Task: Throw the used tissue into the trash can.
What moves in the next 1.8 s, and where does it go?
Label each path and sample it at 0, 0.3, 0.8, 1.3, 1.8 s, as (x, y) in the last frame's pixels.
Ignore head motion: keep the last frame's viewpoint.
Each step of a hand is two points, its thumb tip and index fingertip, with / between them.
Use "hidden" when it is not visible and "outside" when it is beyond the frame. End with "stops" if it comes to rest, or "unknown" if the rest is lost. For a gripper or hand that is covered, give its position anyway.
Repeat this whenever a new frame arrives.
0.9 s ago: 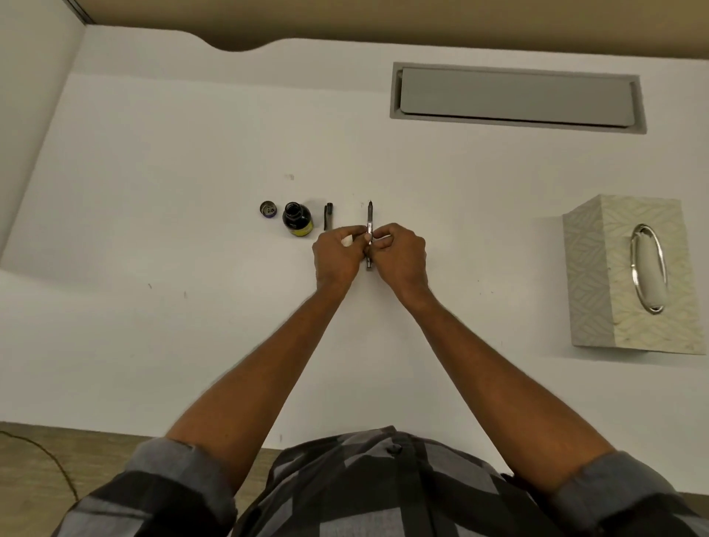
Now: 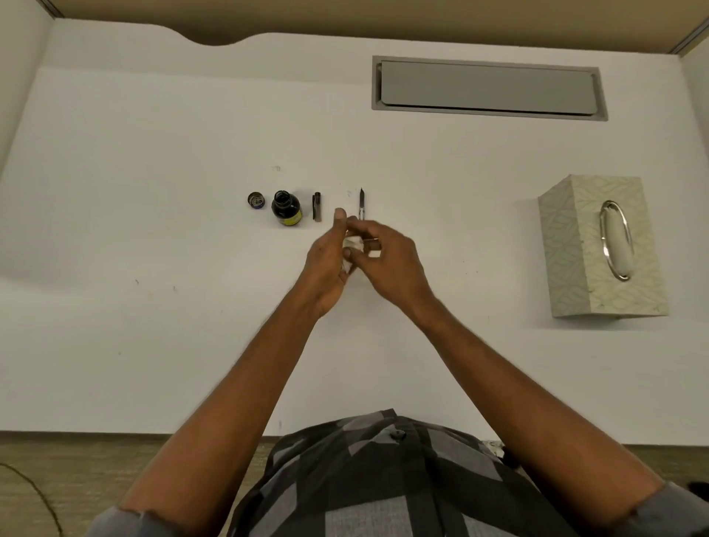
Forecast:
crumpled white tissue: (353, 245) (379, 296) (496, 428) outside outside
left hand: (343, 214)/(368, 230) (374, 277)/(391, 283) (493, 415)/(494, 413) outside outside
right hand: (350, 249)/(349, 228) (380, 293)/(378, 279) (501, 447)/(510, 417) outside outside

